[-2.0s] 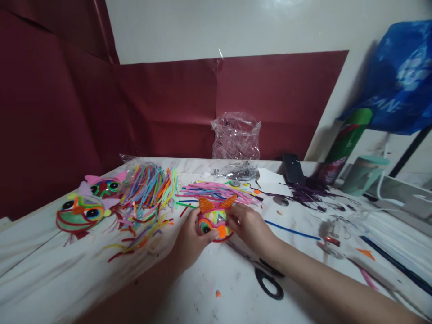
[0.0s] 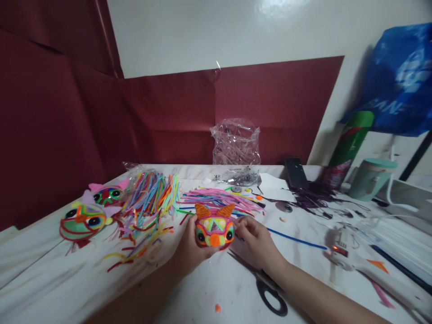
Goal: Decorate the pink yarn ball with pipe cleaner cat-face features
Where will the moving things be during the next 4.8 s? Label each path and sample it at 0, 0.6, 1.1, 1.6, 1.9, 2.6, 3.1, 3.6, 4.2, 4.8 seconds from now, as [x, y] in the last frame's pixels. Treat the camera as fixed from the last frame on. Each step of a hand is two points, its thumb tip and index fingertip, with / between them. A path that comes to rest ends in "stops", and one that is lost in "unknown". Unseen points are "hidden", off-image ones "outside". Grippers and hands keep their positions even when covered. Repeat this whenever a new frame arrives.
pink yarn ball cat face with orange ears: [215, 230] [219, 235] [218, 233] [218, 234] [219, 236] [220, 236] [214, 228] [220, 240] [219, 247] [219, 236]
left hand: [216, 246]/[203, 215] [222, 252]/[209, 218] [218, 249]/[204, 216] [217, 250]/[206, 216] [218, 253]/[209, 217] [221, 253]/[208, 218] [218, 244]/[204, 216] [217, 245]/[213, 218] [220, 250]/[210, 222] [218, 258]/[210, 216]
right hand: [234, 221]/[240, 231] [229, 227]/[229, 220] [240, 217]/[238, 220] [230, 228]/[229, 222] [231, 232]/[229, 221] [229, 229]/[227, 220] [225, 238]/[227, 214] [218, 261]/[223, 220] [216, 271]/[223, 220] [237, 249]/[223, 219]

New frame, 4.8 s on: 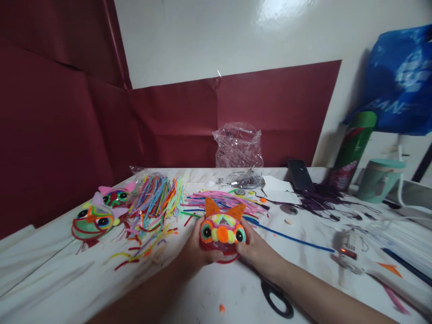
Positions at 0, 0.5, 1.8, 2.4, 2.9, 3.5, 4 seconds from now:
pink yarn ball cat face with orange ears: [222, 235] [217, 230] [218, 236] [216, 229] [220, 238] [218, 242] [223, 233]
left hand: [221, 256]/[213, 217] [217, 248]/[207, 214] [221, 256]/[206, 217] [219, 247]/[202, 213] [220, 241]/[213, 219] [223, 245]/[210, 220] [223, 253]/[207, 215]
right hand: [239, 245]/[225, 219] [240, 219]/[243, 234] [235, 236]/[230, 238] [231, 231]/[235, 221] [221, 258]/[225, 226] [220, 263]/[222, 230] [225, 251]/[228, 223]

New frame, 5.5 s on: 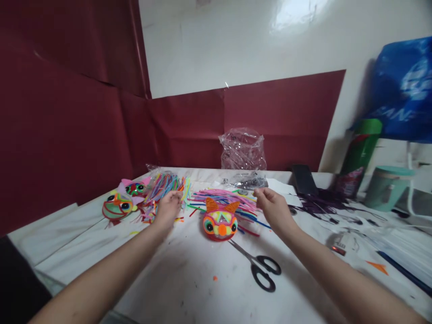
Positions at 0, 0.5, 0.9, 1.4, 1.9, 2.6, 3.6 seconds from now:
left hand: [181, 195]/[182, 196] [126, 241]/[126, 244] [116, 246]/[116, 248] [118, 245]/[120, 248] [151, 248]/[149, 256] [160, 226]/[162, 229] [160, 221]/[163, 222]

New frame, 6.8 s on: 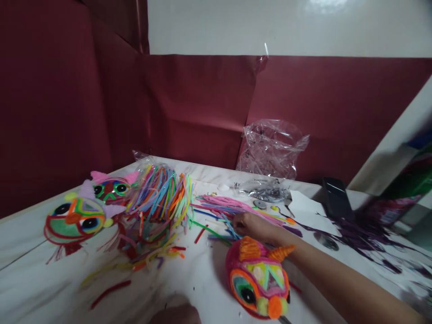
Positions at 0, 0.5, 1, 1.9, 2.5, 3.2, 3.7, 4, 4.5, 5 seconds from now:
pale pink pipe cleaner: hidden [238, 210] [250, 240] outside outside outside outside outside outside [288, 232]
right hand: [240, 231]/[240, 235] [259, 215]/[252, 216] [275, 201]/[270, 197] outside outside outside outside outside outside [357, 213]/[342, 220]

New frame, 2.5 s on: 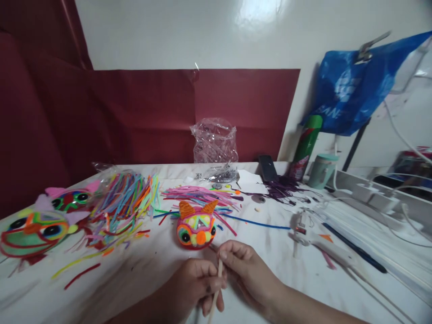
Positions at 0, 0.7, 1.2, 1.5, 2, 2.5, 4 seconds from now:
pale pink pipe cleaner: [217, 290] [216, 269] [218, 270] [221, 275] [221, 272] [218, 197] hidden
left hand: [225, 277]/[222, 288] [213, 273]/[209, 285] [219, 272]/[212, 284] [222, 280]/[214, 292] [218, 282]/[213, 291] [223, 282]/[222, 291] [200, 243]/[191, 216]
right hand: [221, 252]/[221, 263] [219, 263]/[222, 273] [218, 259]/[222, 269] [222, 256]/[223, 269] [222, 261]/[227, 275] [248, 174]/[245, 181] [207, 225]/[208, 229]

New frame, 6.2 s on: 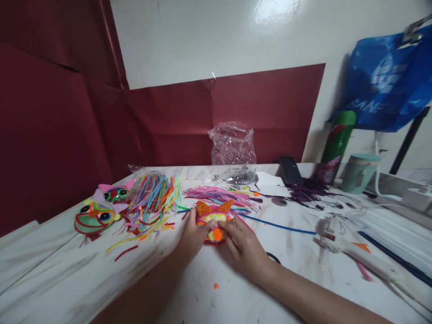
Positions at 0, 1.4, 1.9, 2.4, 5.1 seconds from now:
white hot glue gun: [351, 245] [351, 245] [351, 245] [351, 245] [268, 247]
left hand: [213, 219]/[207, 210] [222, 237]/[210, 210] [215, 227]/[205, 210] [217, 225]/[205, 211] [223, 237]/[208, 217]
right hand: [226, 233]/[216, 227] [228, 217]/[230, 225] [239, 225]/[247, 230] [302, 205]/[298, 209] [262, 261]/[257, 262]

